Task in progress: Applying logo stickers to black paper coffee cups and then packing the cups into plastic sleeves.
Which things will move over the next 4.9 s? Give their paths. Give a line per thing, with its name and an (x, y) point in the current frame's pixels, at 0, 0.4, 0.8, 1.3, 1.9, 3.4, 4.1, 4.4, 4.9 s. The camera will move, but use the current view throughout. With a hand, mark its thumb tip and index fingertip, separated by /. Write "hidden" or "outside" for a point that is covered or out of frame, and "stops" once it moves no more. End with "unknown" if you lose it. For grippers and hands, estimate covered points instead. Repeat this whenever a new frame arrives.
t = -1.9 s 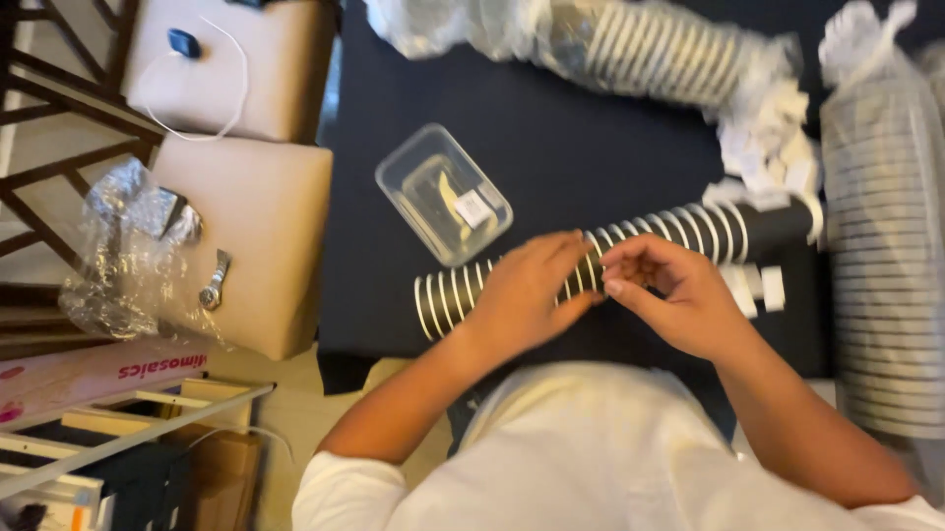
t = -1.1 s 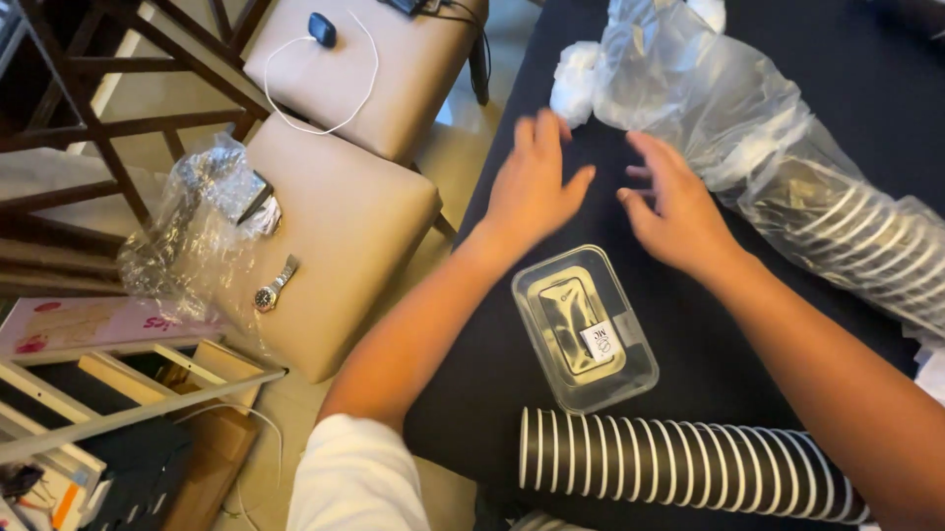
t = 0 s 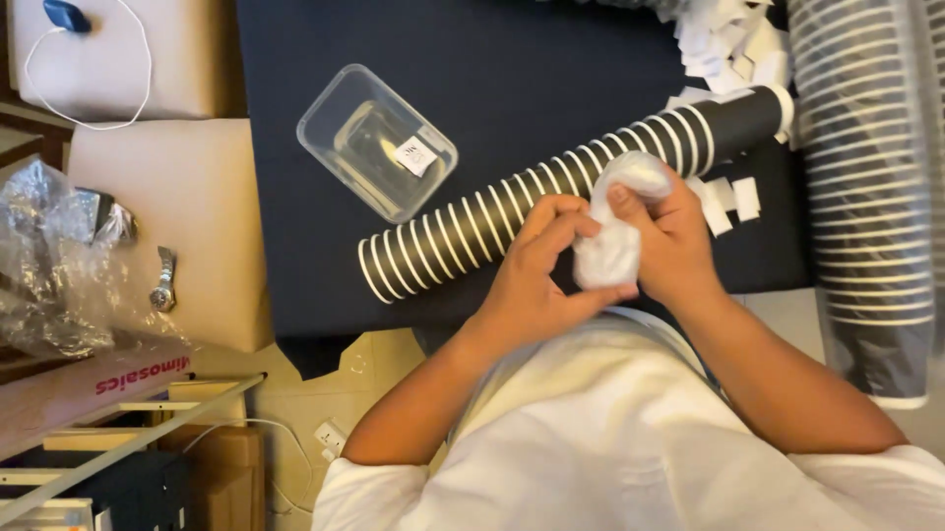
clear plastic sleeve: (613, 229) (609, 232) (629, 231) (626, 225) (620, 240) (628, 277) (554, 326) (562, 330) (541, 328)
left hand: (628, 291)/(595, 239) (606, 235)/(570, 258) (656, 282)/(595, 269) (606, 209)/(601, 209) (534, 259)/(521, 243) (532, 191)/(541, 184) (565, 190)/(528, 188) (604, 234)/(520, 238) (570, 342)/(520, 313)
right hand: (618, 182)/(618, 183) (599, 270)/(674, 184) (648, 234)/(659, 192) (631, 262)/(638, 236) (694, 269)/(688, 229) outside/(906, 162) (724, 232)/(722, 214) (672, 373)/(623, 238) (588, 242)/(580, 253)

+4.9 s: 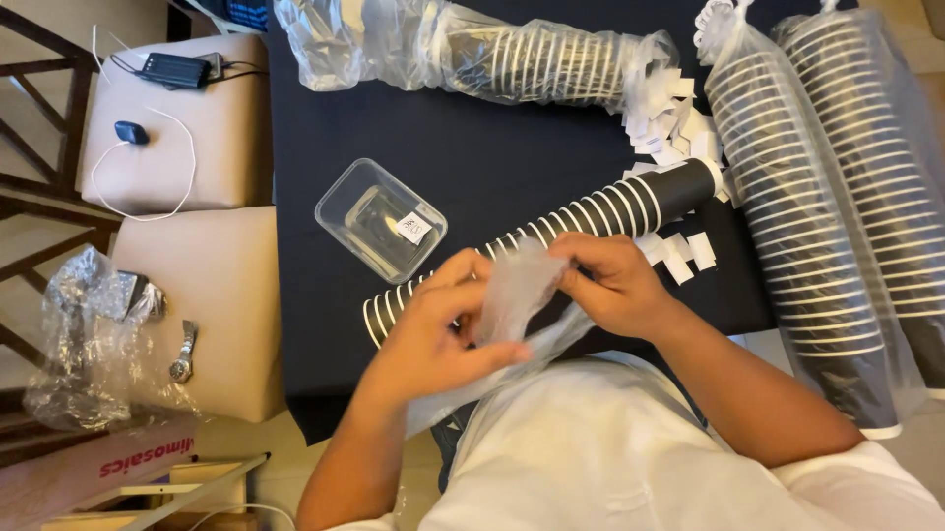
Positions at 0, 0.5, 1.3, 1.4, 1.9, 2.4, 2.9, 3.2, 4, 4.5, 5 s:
stack of black paper cups: (546, 242) (546, 242) (546, 242) (543, 252) (506, 258) (516, 274) (509, 285) (517, 295) (523, 302) (537, 302) (535, 308)
clear plastic sleeve: (509, 347) (453, 392) (618, 340) (620, 340) (610, 344) (639, 350) (658, 362) (677, 362) (650, 359) (663, 356) (661, 351)
left hand: (530, 352)/(488, 333) (379, 376)/(422, 359) (631, 233)/(643, 176) (624, 274)/(615, 176) (539, 284)/(521, 204) (532, 311)/(536, 224) (538, 317)/(544, 235) (552, 317)/(556, 246) (650, 287)/(643, 265) (702, 277)/(748, 233) (715, 293)/(771, 277)
right hand: (545, 272)/(540, 282) (461, 344)/(459, 365) (775, 172)/(725, 213) (703, 200)/(715, 231) (671, 205)/(705, 223) (749, 187)/(739, 217) (628, 247)/(651, 252) (537, 312)/(575, 304) (677, 270)/(672, 275) (687, 253)/(745, 284) (742, 280)/(764, 314)

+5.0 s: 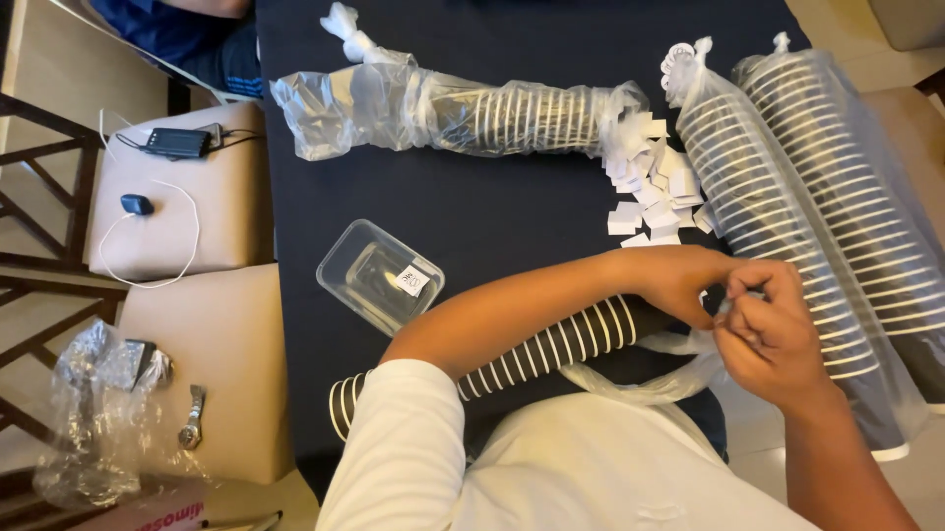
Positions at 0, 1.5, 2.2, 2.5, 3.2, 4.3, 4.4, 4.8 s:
stack of black paper cups: (534, 351) (568, 335) (570, 342) (568, 345) (565, 336) (561, 344) stops
clear plastic sleeve: (661, 386) (714, 278) (705, 257) (694, 270) (715, 275) (725, 261) (729, 262) (705, 291)
left hand: (708, 324)/(760, 306) (728, 214)/(702, 237) (677, 241)/(651, 239) (642, 261)/(655, 255) (666, 251)/(676, 222) (629, 245)/(636, 242) (629, 246)/(637, 241) (580, 277)/(588, 278)
right hand: (730, 314)/(755, 347) (745, 276)/(754, 266) (720, 290)/(724, 279) (706, 295)/(716, 270) (662, 304)/(671, 310) (675, 297)/(688, 270) (671, 302)/(683, 275) (624, 350)/(624, 346)

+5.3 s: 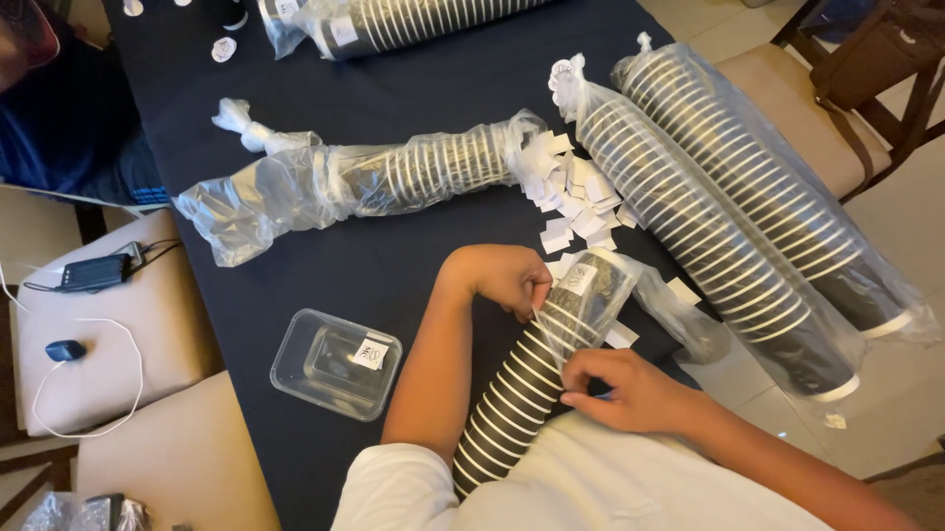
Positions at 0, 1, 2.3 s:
stack of black paper cups: (527, 381) (559, 346) (557, 305)
clear plastic sleeve: (647, 289) (687, 233) (677, 210)
left hand: (524, 315)/(533, 313) (562, 249)/(576, 224) (550, 228)/(523, 235)
right hand: (565, 393)/(573, 395) (650, 240)/(610, 233) (591, 249)/(572, 235)

